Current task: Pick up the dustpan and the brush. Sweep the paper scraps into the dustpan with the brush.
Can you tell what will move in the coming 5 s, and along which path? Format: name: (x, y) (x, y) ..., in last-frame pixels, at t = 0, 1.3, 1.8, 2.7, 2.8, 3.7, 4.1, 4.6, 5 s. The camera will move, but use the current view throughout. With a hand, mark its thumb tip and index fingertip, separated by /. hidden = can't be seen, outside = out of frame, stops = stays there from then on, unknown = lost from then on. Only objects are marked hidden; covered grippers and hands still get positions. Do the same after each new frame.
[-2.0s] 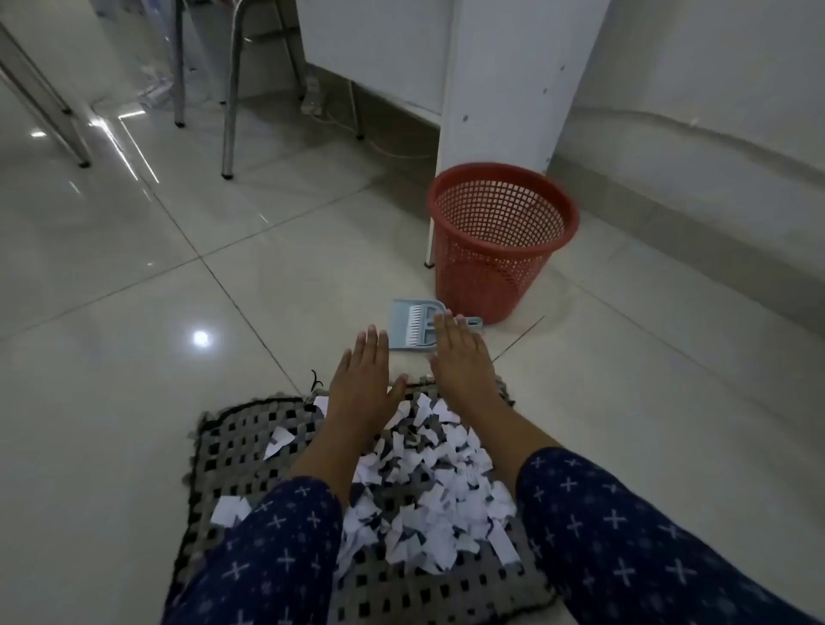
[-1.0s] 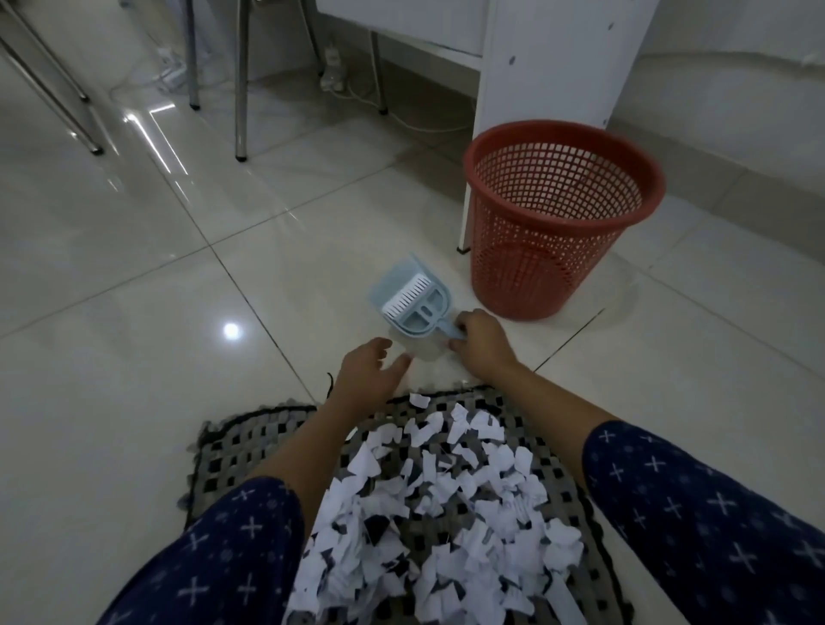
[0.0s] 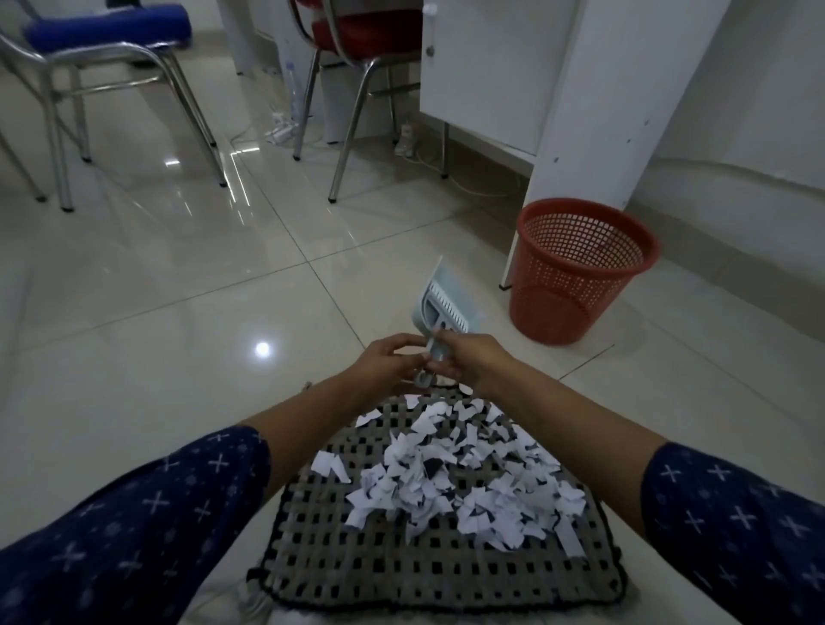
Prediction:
light blue dustpan: (446, 302) (408, 444) (409, 441) (348, 424) (341, 430) (288, 452) (256, 485) (240, 505) (251, 500)
small blue hand brush: (442, 313) (439, 411) (446, 419) (466, 388) (460, 408) (408, 419) (344, 419) (307, 453) (328, 441)
left hand: (432, 359)/(433, 349) (363, 452)/(375, 446) (369, 451)/(380, 437) (301, 444)/(314, 430) (293, 449)/(306, 435) (227, 478)/(244, 460) (187, 517)/(209, 495) (176, 535)/(196, 510) (178, 533)/(212, 501)
right hand: (430, 333)/(435, 346) (459, 402)/(455, 378) (473, 395)/(468, 394) (479, 375)/(482, 381) (464, 382)/(463, 388) (415, 399)/(410, 406) (366, 410)/(361, 412) (335, 426)/(315, 435) (347, 411)/(333, 422)

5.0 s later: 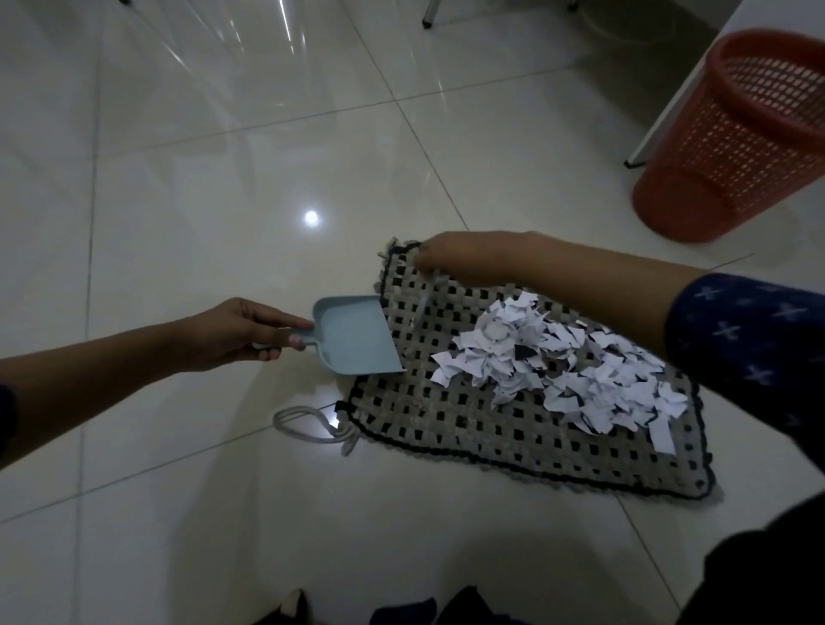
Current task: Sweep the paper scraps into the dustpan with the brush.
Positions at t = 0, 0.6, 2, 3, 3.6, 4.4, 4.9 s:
light blue dustpan: (353, 335) (410, 340) (480, 335) (446, 321) (438, 319) (445, 347) (450, 348)
small blue hand brush: (427, 295) (504, 327) (555, 331) (590, 298) (512, 263) (518, 319) (508, 316)
pile of white paper scraps: (554, 365) (554, 365) (537, 365) (508, 350) (508, 350) (494, 357) (483, 354)
left hand: (293, 347)/(312, 329) (356, 343)/(369, 329) (432, 336)/(446, 327) (394, 325)/(413, 315) (387, 325)/(405, 314) (390, 348)/(408, 338) (396, 352)/(414, 341)
right hand: (453, 266)/(434, 276) (527, 308)/(510, 315) (569, 305)/(573, 309) (596, 283)/(613, 286) (545, 279)/(533, 276) (534, 313)/(536, 314) (530, 287)/(529, 298)

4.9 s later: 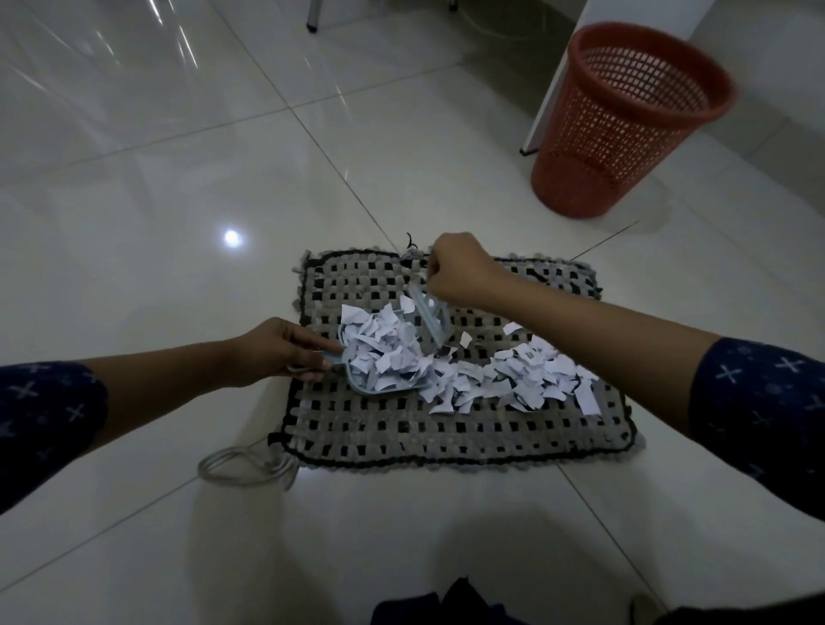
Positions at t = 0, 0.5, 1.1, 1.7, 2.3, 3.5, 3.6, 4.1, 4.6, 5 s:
light blue dustpan: (379, 354) (381, 358) (382, 361) (385, 359) (383, 364) (378, 356) (378, 353) (391, 314) (439, 244) (499, 204)
small blue hand brush: (429, 313) (439, 312) (587, 367) (597, 372) (508, 328) (425, 334) (426, 331) (441, 279) (497, 214) (566, 175)
pile of white paper scraps: (412, 354) (416, 360) (432, 364) (432, 358) (427, 353) (386, 344) (386, 342) (399, 305) (443, 239) (496, 203)
left hand: (323, 369)/(340, 354) (329, 376)/(346, 361) (327, 377)/(344, 363) (329, 377)/(346, 362) (325, 380)/(343, 365) (332, 359)/(340, 347) (329, 354)/(338, 344) (337, 313)/(350, 304) (374, 227)/(388, 227) (430, 179)/(444, 184)
right hand: (445, 282)/(446, 292) (448, 287)/(442, 289) (598, 334)/(604, 340) (594, 331)/(603, 338) (530, 300)/(524, 307) (436, 313)/(434, 318) (437, 308)/(436, 316) (458, 255)/(446, 263) (535, 170)/(515, 182) (616, 125)/(589, 137)

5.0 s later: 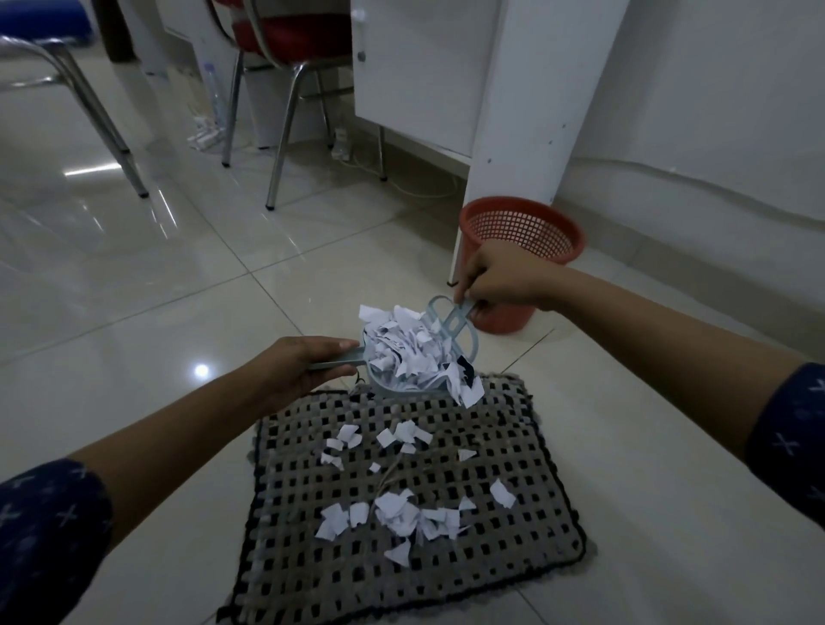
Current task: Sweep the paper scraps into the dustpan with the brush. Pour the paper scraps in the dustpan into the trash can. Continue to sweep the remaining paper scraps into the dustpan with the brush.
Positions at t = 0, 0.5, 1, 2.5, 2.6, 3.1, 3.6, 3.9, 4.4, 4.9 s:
light blue dustpan: (406, 357) (463, 304) (512, 207) (457, 246) (435, 280) (365, 485) (356, 488) (328, 479) (292, 482) (269, 502)
small blue hand brush: (451, 331) (506, 279) (545, 189) (516, 230) (502, 257) (526, 492) (492, 438) (406, 450) (375, 431) (319, 428)
pile of white paper scraps: (411, 349) (461, 299) (509, 203) (415, 510) (415, 510) (415, 510) (415, 510) (407, 510) (393, 503) (392, 502)
left hand: (348, 346)/(360, 348) (405, 288)/(417, 291) (474, 197)/(476, 200) (416, 251)/(417, 248) (387, 291)/(394, 290) (313, 483)/(322, 481) (304, 487)/(307, 484) (276, 482)/(284, 479) (238, 489)/(247, 490) (208, 512)/(216, 510)
right hand: (476, 295)/(462, 303) (531, 245)/(517, 253) (562, 168)/(557, 170) (553, 226)/(545, 227) (537, 261)/(531, 261) (518, 454)/(517, 458) (496, 421)/(494, 431) (423, 445)/(426, 458) (407, 436)/(398, 439) (353, 413)/(336, 414)

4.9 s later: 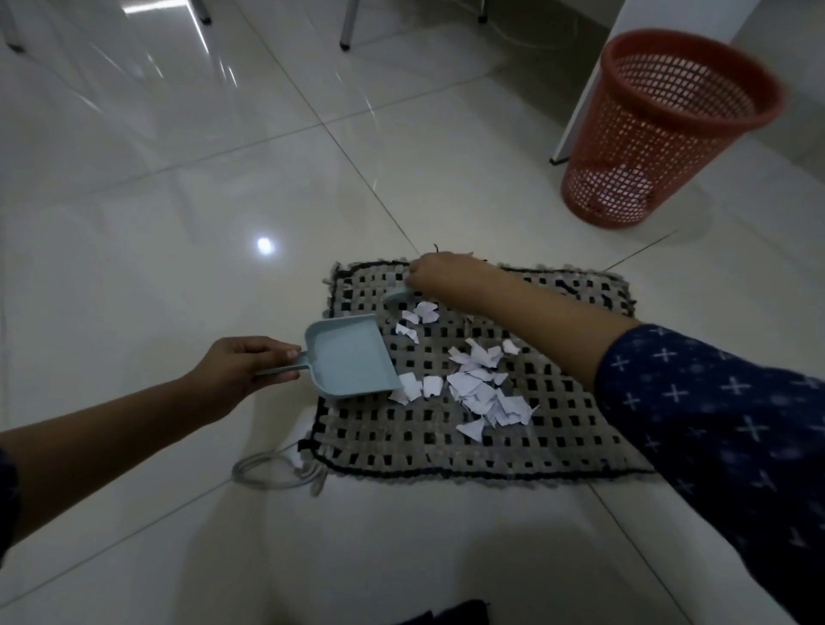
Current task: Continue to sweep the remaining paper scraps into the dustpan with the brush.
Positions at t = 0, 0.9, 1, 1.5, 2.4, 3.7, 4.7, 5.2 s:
light blue dustpan: (349, 357) (329, 394) (331, 396) (334, 395) (402, 367) (414, 373) (407, 395) (406, 402)
small blue hand brush: (401, 295) (458, 358) (448, 330) (420, 379) (508, 320) (454, 350) (446, 374) (443, 386)
pile of white paper scraps: (470, 380) (474, 395) (474, 396) (487, 406) (487, 387) (433, 384) (418, 400) (407, 406)
left hand: (292, 356)/(299, 355) (270, 387)/(278, 387) (272, 388)/(282, 388) (281, 390)/(288, 388) (352, 358)/(356, 357) (366, 374)/(372, 372) (358, 395)/(362, 391) (357, 406)/(363, 403)
right hand: (440, 285)/(418, 284) (494, 345)/(470, 345) (483, 325)/(460, 325) (449, 354)/(448, 359) (547, 303)/(536, 308) (464, 335)/(461, 347) (547, 400)/(557, 411) (464, 357)/(463, 363)

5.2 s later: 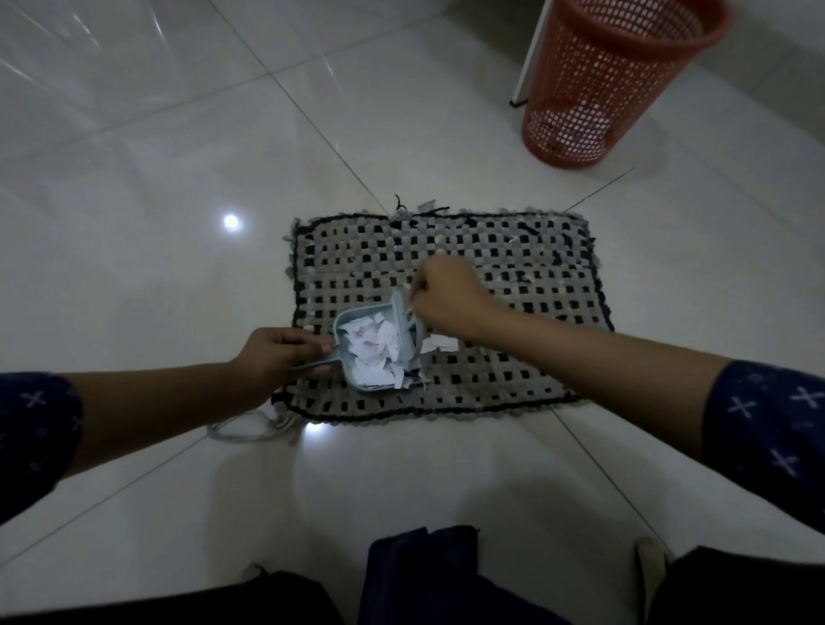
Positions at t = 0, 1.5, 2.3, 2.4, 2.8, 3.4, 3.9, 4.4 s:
light blue dustpan: (374, 347) (357, 338) stops
small blue hand brush: (407, 327) (424, 270) (419, 285) (433, 307) (395, 285) (415, 290) (436, 304) (438, 304)
pile of white paper scraps: (375, 350) (363, 340) (360, 344) (360, 343) (352, 340) (354, 338) (356, 341) (355, 345)
left hand: (325, 354)/(331, 350) (307, 344)/(310, 342) (304, 349)/(308, 347) (305, 349)/(309, 346) (307, 346)/(309, 345) (305, 344)/(307, 343) (307, 347)/(310, 345) (306, 352)/(309, 352)
right hand: (426, 296)/(426, 304) (436, 247)/(430, 253) (427, 255)/(429, 266) (430, 278)/(433, 287) (400, 256)/(395, 256) (424, 260)/(418, 265) (464, 312)/(455, 306) (459, 308)/(456, 318)

